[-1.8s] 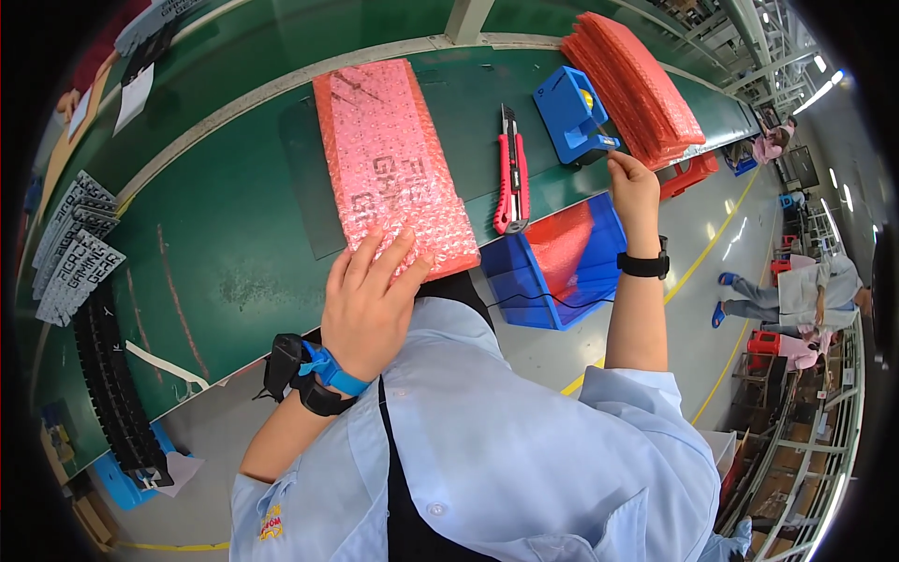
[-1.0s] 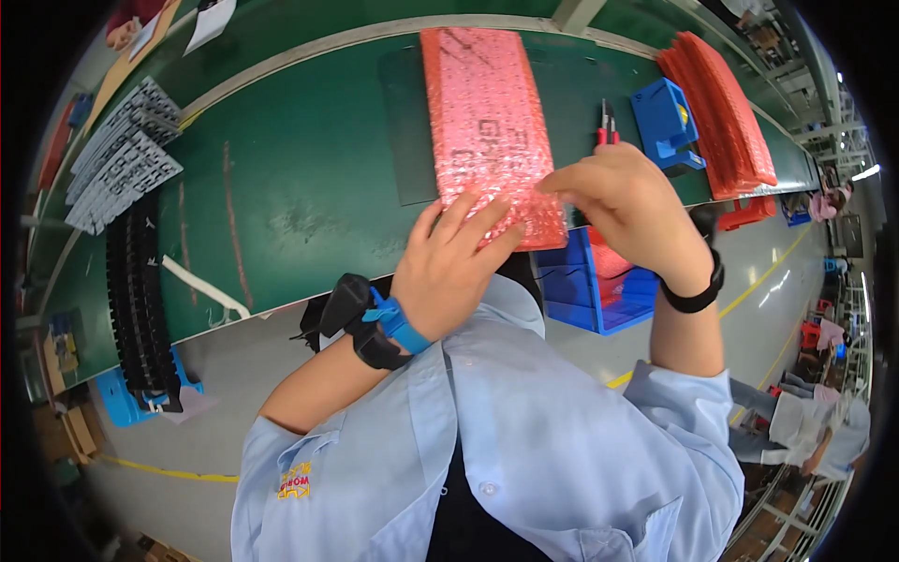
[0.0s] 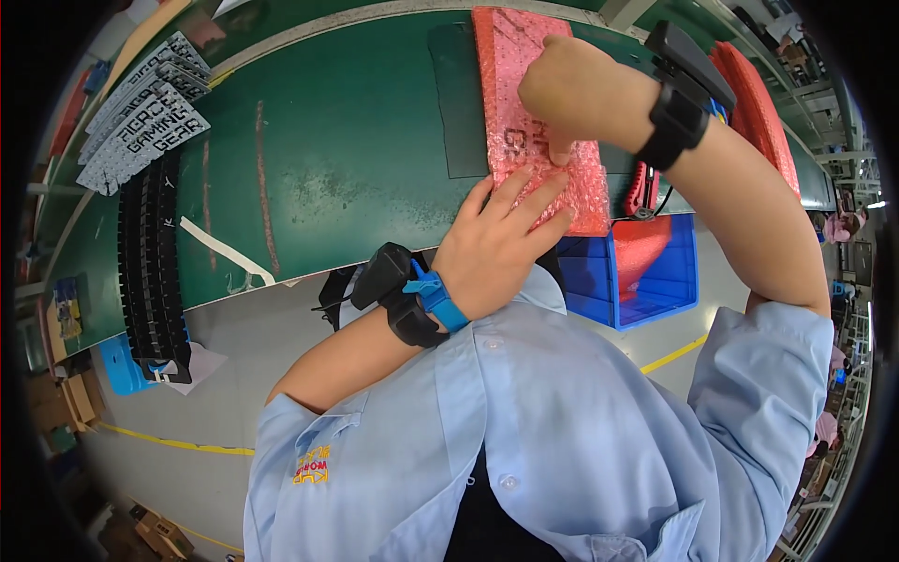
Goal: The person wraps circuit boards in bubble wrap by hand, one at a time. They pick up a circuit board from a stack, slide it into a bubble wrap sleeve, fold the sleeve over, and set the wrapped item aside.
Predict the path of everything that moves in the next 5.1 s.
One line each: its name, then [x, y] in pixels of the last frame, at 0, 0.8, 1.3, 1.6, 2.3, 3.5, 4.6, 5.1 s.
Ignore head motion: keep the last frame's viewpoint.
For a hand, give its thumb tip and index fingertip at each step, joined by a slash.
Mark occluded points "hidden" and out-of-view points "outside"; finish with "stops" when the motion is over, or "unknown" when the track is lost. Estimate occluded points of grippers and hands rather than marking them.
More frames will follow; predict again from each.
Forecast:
red bubble-wrapped circuit board package: [534, 126] [540, 117] [500, 133] [391, 118] [482, 164] [500, 191] [479, 161] [485, 193]
left hand: [533, 240]/[561, 213] [534, 224]/[557, 195] [412, 261]/[373, 223] [347, 260]/[292, 227] [399, 247]/[379, 201] [421, 260]/[407, 207] [371, 205]/[315, 146] [370, 216]/[350, 184]
right hand: [568, 144]/[567, 116] [640, 137]/[640, 119] [573, 220]/[562, 182] [492, 165]/[545, 61] [499, 186]/[492, 109] [532, 205]/[530, 187] [550, 162]/[539, 119] [530, 227]/[534, 204]

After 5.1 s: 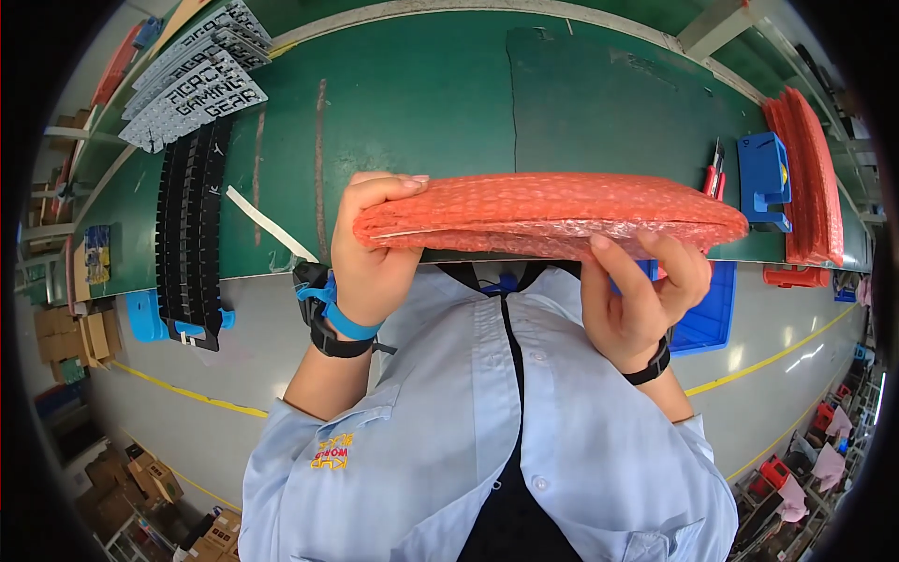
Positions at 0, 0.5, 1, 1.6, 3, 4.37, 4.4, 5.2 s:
red bubble-wrapped circuit board package: [548, 215] [544, 196] [545, 204] [561, 219] [563, 214] [567, 170] [567, 170] [563, 180]
left hand: [427, 217]/[411, 184] [428, 207]/[408, 171] [438, 216]/[382, 132] [506, 186]/[498, 178] [498, 214]/[512, 196] [488, 159]/[519, 147] [489, 162]/[519, 149] [478, 175]/[504, 164]
right hand: [585, 254]/[595, 235] [582, 230]/[586, 207] [581, 231]/[581, 211] [572, 254]/[570, 239] [574, 251]/[575, 242] [576, 198]/[586, 189] [577, 198]/[586, 188] [576, 210]/[584, 195]

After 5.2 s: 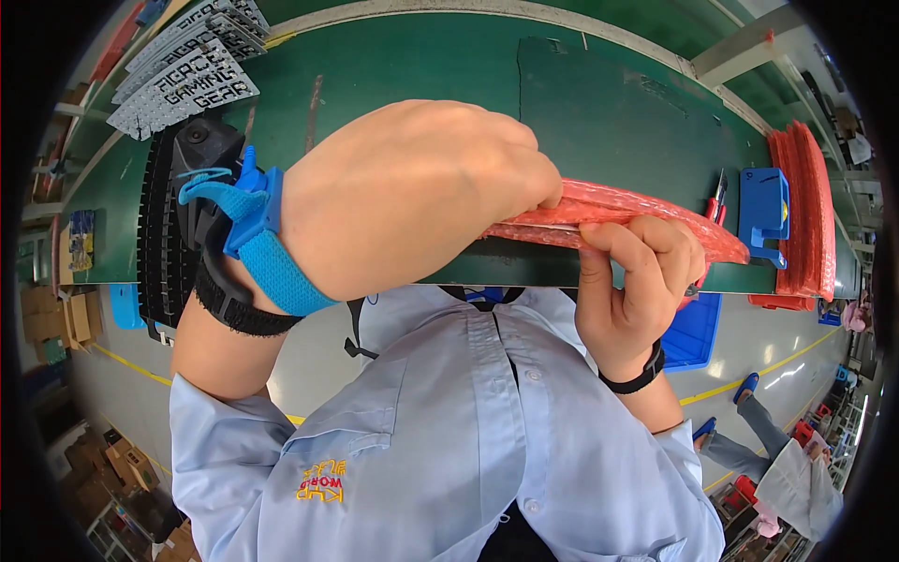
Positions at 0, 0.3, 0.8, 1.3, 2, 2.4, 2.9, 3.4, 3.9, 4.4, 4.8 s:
red bubble-wrapped circuit board package: [569, 211] [576, 212] [582, 199] [575, 185] [572, 180] [570, 175] [567, 182] [559, 204] [555, 212] [555, 219] [555, 220]
left hand: [480, 200]/[509, 190] [486, 205]/[511, 194] [488, 210]/[520, 191] [505, 195]/[527, 182] [537, 196]/[551, 155] [511, 167]/[530, 152] [518, 207]/[529, 177] [519, 198]/[504, 184] [506, 229]/[505, 198] [498, 223]/[501, 208] [492, 236]/[502, 206]
right hand: [577, 240]/[588, 229] [577, 237]/[588, 229] [579, 228]/[590, 219] [582, 222]/[592, 215] [585, 210]/[594, 203] [583, 210]/[594, 196] [583, 218]/[592, 207] [574, 244]/[580, 240] [572, 251]/[577, 248] [576, 255]/[579, 253] [572, 263]/[574, 255]

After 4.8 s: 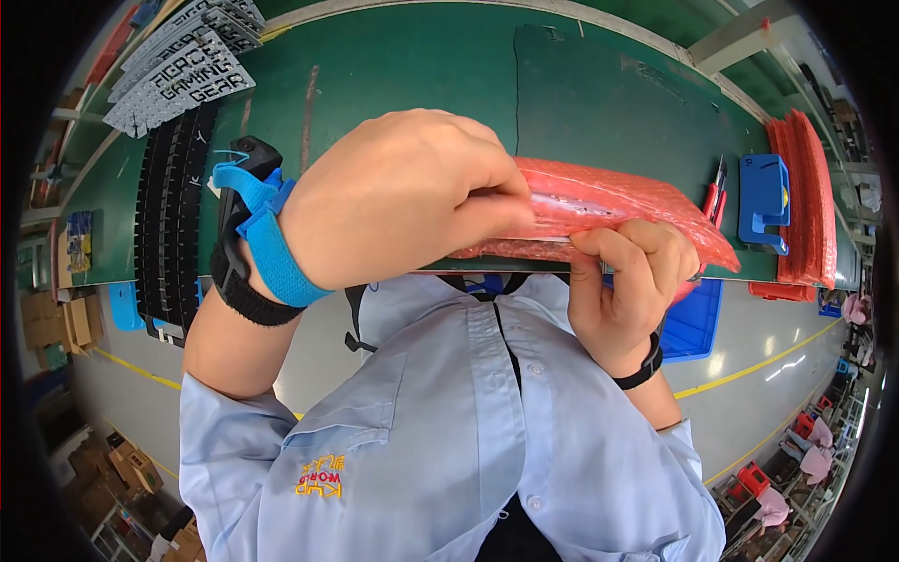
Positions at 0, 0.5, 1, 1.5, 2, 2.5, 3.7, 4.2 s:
red bubble-wrapped circuit board package: [555, 207] [552, 207] [552, 207] [556, 200] [703, 123] [788, 198] [836, 218] [836, 218]
left hand: [491, 219]/[501, 189] [494, 232]/[510, 188] [487, 211]/[511, 183] [484, 224]/[521, 183] [399, 176]/[417, 112] [671, 287]/[684, 231] [364, 218]/[352, 183] [339, 280]/[322, 246]
right hand: [573, 247]/[575, 238] [575, 239]/[578, 233] [578, 237]/[580, 232] [581, 237]/[600, 211] [675, 291]/[760, 184] [765, 345]/[766, 257] [842, 244]/[849, 241] [627, 309]/[623, 295]

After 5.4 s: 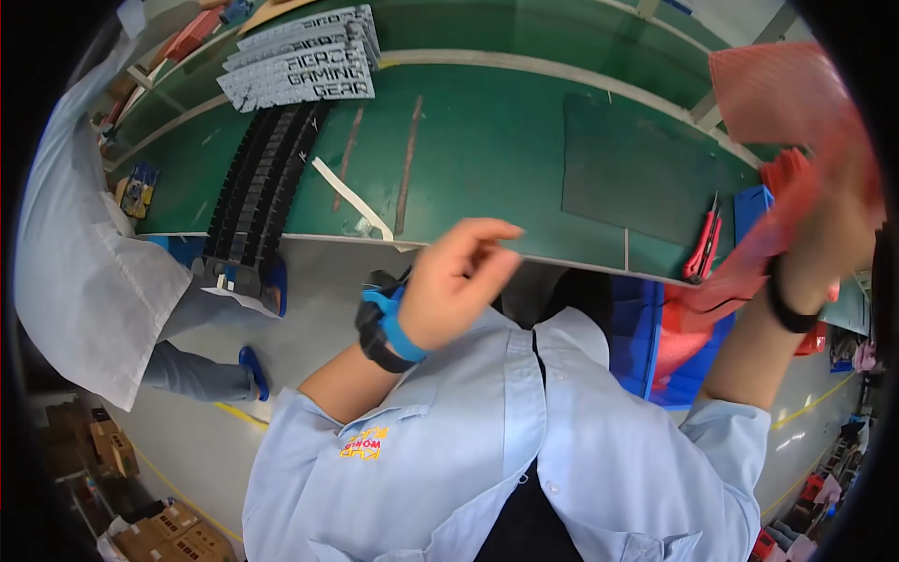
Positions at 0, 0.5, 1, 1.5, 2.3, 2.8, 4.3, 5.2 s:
long pink bubble wrap sleeve: hidden [559, 151] [576, 189] [552, 184] [536, 191] [563, 144] [549, 187] [536, 152]
left hand: [503, 266]/[501, 223] [556, 189]/[536, 125] [574, 208]/[557, 153] [529, 163]/[503, 123] [516, 171]/[505, 91] [542, 240]/[528, 175] [489, 262]/[481, 218] [529, 233]/[538, 212]

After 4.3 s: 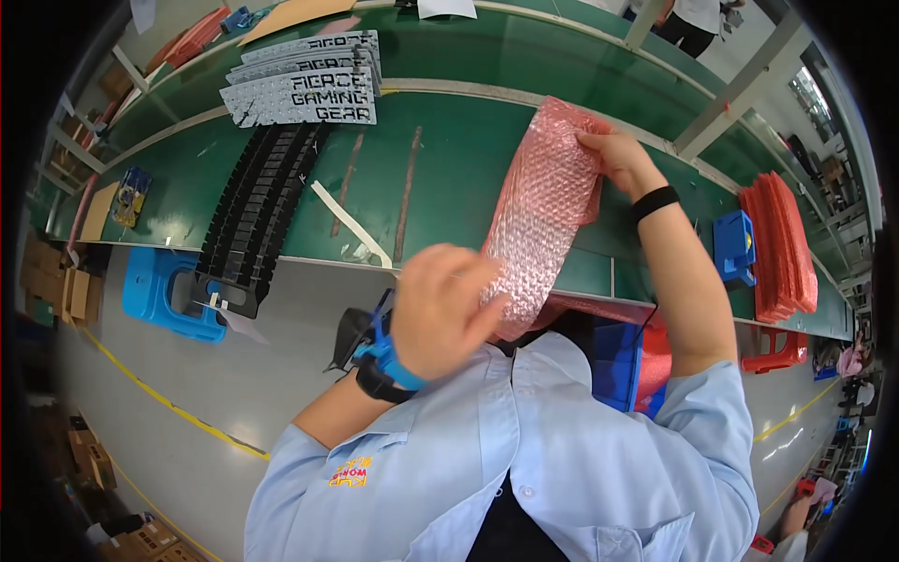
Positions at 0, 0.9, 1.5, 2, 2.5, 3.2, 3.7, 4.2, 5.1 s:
long pink bubble wrap sleeve: [541, 218] [528, 182] [512, 151] [514, 175] [511, 183] [518, 189] [511, 187] [518, 164] [536, 145]
white printed circuit board: [299, 98] [299, 98] [293, 107] [507, 84] [514, 120] [517, 128] [504, 123] [525, 77] [594, 24]
left hand: [483, 291]/[477, 249] [521, 263]/[530, 242] [508, 259]/[516, 232] [508, 260]/[517, 234] [506, 257]/[510, 219] [507, 261]/[508, 215] [504, 262]/[506, 215] [504, 262]/[508, 216] [513, 283]/[522, 257]
right hand: [577, 124]/[569, 118] [550, 114]/[563, 97] [338, 103]/[348, 79] [539, 112]/[532, 121] [529, 151]/[530, 154] [533, 81]/[553, 87] [509, 61]/[512, 72] [540, 8]/[537, 4] [636, 19]/outside

